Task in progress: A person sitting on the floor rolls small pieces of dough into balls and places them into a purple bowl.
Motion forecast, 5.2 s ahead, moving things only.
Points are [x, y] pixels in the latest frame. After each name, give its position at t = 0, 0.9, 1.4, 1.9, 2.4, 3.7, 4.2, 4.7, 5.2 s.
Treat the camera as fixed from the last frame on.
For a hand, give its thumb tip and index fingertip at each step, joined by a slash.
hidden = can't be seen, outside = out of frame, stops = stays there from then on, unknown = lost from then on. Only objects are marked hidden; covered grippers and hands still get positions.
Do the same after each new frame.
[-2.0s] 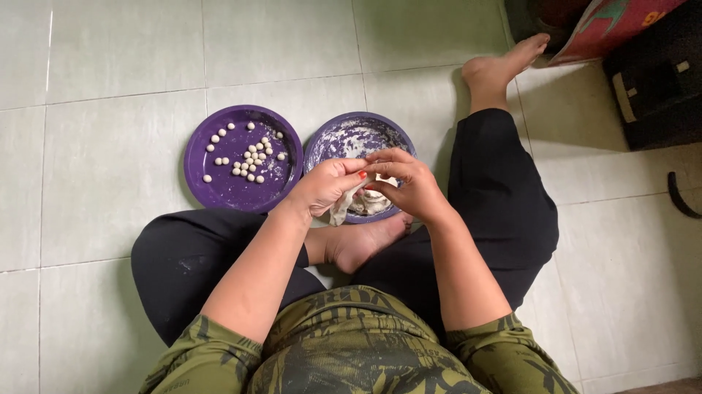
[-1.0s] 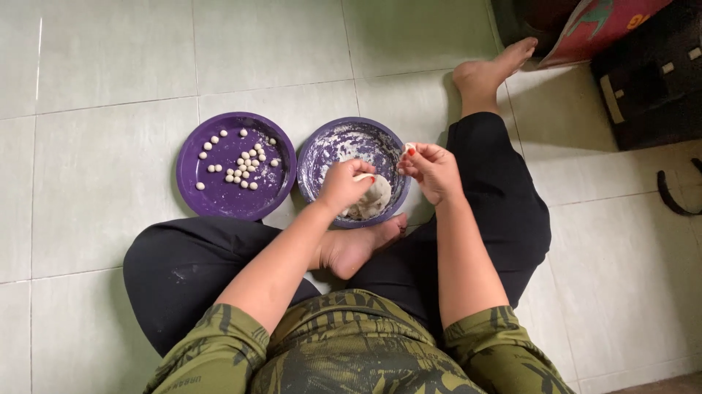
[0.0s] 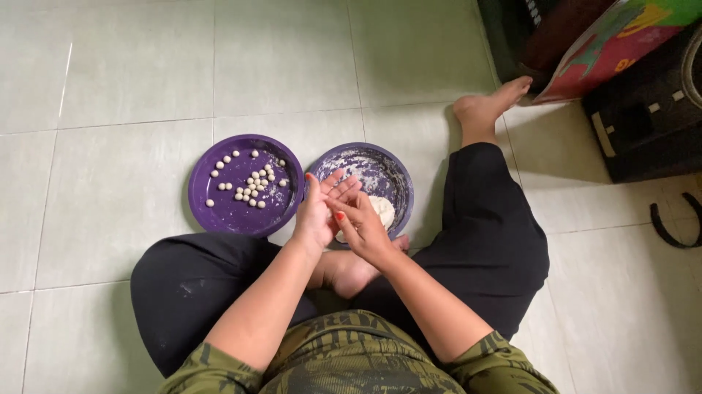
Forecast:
strip of white dough: [342, 235] [342, 235] [342, 235] [342, 235] [342, 235] [342, 235] [342, 235] [342, 235] [350, 253]
small white dough ball: hidden hidden hidden hidden hidden hidden hidden [305, 209] [251, 191]
left hand: [304, 178]/[341, 171] [315, 196]/[329, 176] [318, 205]/[329, 180] [344, 198]/[349, 171] [324, 195]/[335, 173] [316, 198]/[331, 187] [323, 197]/[345, 209] [302, 203]/[305, 200] [258, 189]/[249, 191]
right hand: [341, 214]/[329, 199] [366, 220]/[340, 181] [380, 217]/[354, 174] [401, 216]/[369, 168] [400, 219]/[374, 171] [380, 230]/[365, 173] [362, 242]/[347, 188] [366, 222]/[372, 205] [381, 236]/[391, 221]

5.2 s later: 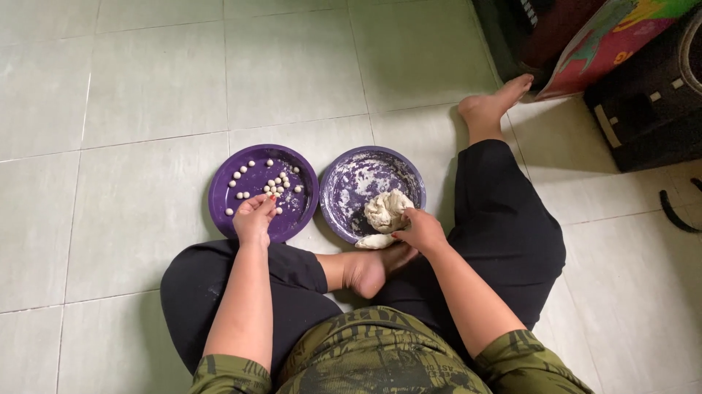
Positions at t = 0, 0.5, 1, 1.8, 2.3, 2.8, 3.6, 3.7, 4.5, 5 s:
strip of white dough: [376, 241] [380, 240] [379, 233] [384, 207] [396, 204] [399, 215] hidden hidden [400, 221] [400, 221]
small white dough ball: [269, 196] [252, 226] stops
small white dough ball: hidden hidden hidden hidden [395, 200] [427, 180] [368, 212] [360, 216] hidden hidden
left hand: [274, 194]/[266, 197] [285, 199]/[272, 189] [355, 233]/[355, 221] [379, 214]/[382, 200] [392, 206]/[388, 203] [401, 208]/[402, 192] [344, 183]/[377, 180] [335, 183]/[371, 180] [336, 199]/[352, 185] [343, 197]/[356, 182]
right hand: [395, 235]/[403, 220] [401, 238]/[407, 226] [398, 231]/[406, 231] [382, 212]/[385, 200] [396, 201]/[396, 199] [428, 178]/[426, 174] [370, 213]/[365, 207] [382, 206]/[367, 193] [385, 234]/[360, 190] [386, 222]/[362, 186]

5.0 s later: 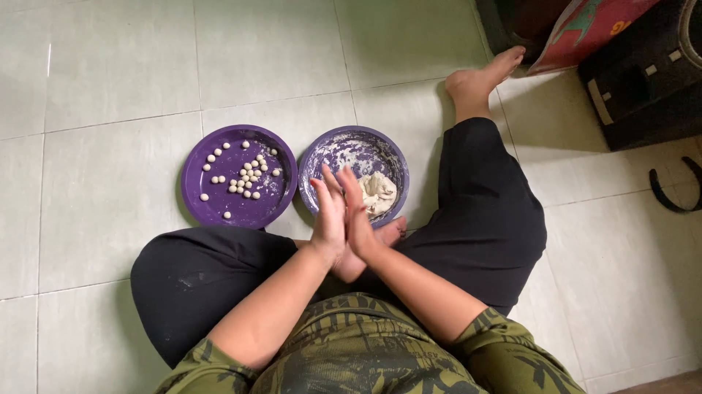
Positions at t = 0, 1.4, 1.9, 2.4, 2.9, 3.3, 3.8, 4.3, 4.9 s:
strip of white dough: [378, 209] [378, 209] [378, 209] [378, 209] [378, 209] [378, 209] [378, 209] [354, 214] [364, 218]
left hand: [318, 184]/[334, 167] [330, 186]/[339, 171] [324, 182]/[336, 166] [331, 189]/[346, 179] [280, 189]/[279, 178] [234, 214]/[220, 204] [225, 214]/[226, 214] [243, 195]/[228, 182] [356, 233]/[356, 218]
right hand: [364, 210]/[340, 171] [383, 199]/[361, 161] [368, 218]/[343, 174] [345, 228]/[322, 183] [371, 194]/[370, 168] [388, 189]/[392, 174] [384, 196]/[384, 184] [380, 200]/[373, 189] [384, 218]/[377, 206]

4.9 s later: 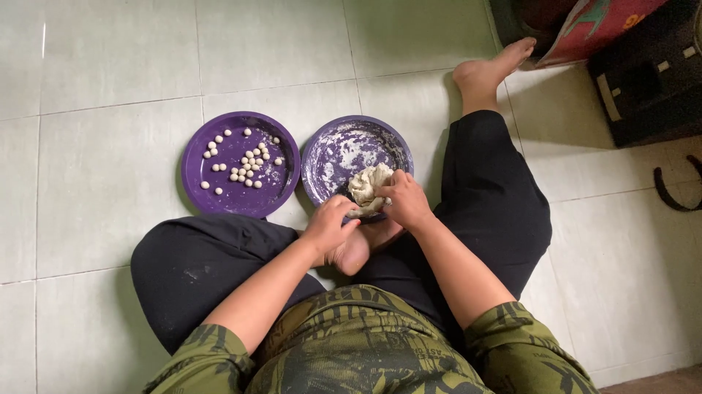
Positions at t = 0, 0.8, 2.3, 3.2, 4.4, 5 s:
strip of white dough: [366, 208] [361, 198] [386, 185] [364, 171] [374, 175] [374, 175]
left hand: [356, 222]/[357, 207] [367, 193]/[372, 194] [391, 188]/[393, 165] [366, 173]/[357, 156] [281, 159]/[301, 141] [319, 172]/[332, 153]
right hand: [385, 208]/[378, 196] [368, 198]/[367, 184] [402, 157]/[399, 153] [394, 168]/[397, 163] [325, 211]/[292, 170] [381, 176]/[354, 144]

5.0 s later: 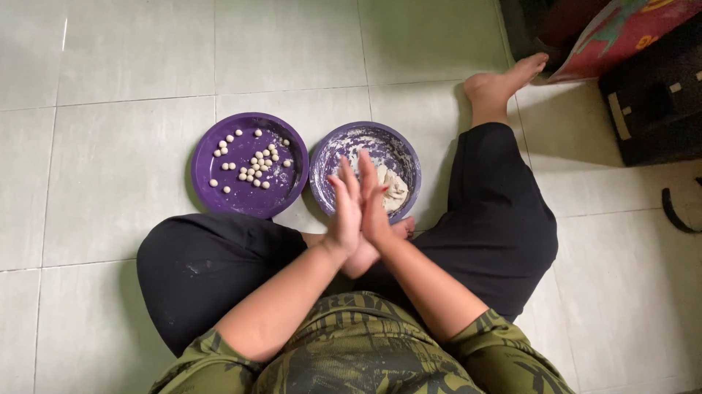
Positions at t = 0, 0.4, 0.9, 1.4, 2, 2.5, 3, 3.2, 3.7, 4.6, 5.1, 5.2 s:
left hand: [330, 177]/[343, 158] [327, 179]/[336, 155] [319, 170]/[333, 145] [311, 169]/[326, 143] [319, 170]/[334, 151] [326, 177]/[344, 165] [330, 179]/[351, 172] [326, 176]/[347, 172] [332, 182]/[357, 182] [342, 186]/[370, 193] [296, 195]/[302, 190] [273, 192]/[275, 184]
right hand: [391, 183]/[365, 150] [396, 189]/[370, 150] [406, 185]/[377, 143] [395, 202]/[360, 151] [378, 200]/[358, 160] [388, 191]/[361, 148] [390, 201]/[362, 152] [380, 206]/[358, 161] [388, 198]/[368, 157] [393, 191]/[372, 147] [352, 214]/[349, 182] [371, 208]/[371, 181]

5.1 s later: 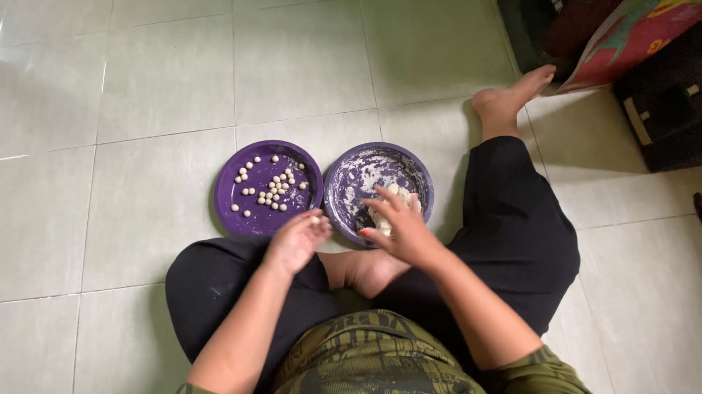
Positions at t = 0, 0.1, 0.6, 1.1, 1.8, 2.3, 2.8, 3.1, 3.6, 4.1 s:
strip of white dough: [382, 220] [382, 220] [381, 215] [384, 219] [396, 213] [387, 227] [388, 230] [387, 228] [380, 235] [392, 215]
small white dough ball: [315, 220] [308, 219] [273, 217] [238, 214] stops
left hand: [310, 217]/[316, 211] [289, 215]/[290, 206] [269, 198]/[249, 195] [308, 209]/[310, 203] [365, 210]/[374, 207] [378, 207]/[383, 212] [388, 207]/[389, 214] [388, 206]/[388, 211] [392, 207]/[389, 212] [394, 203]/[390, 205]
right hand: [364, 233]/[360, 202] [382, 227]/[382, 200] [408, 219]/[381, 199] [403, 217]/[381, 209] [393, 212]/[392, 198] [386, 218]/[383, 197] [386, 210]/[386, 204] [387, 218]/[385, 202] [391, 214]/[391, 204] [420, 188]/[420, 183]

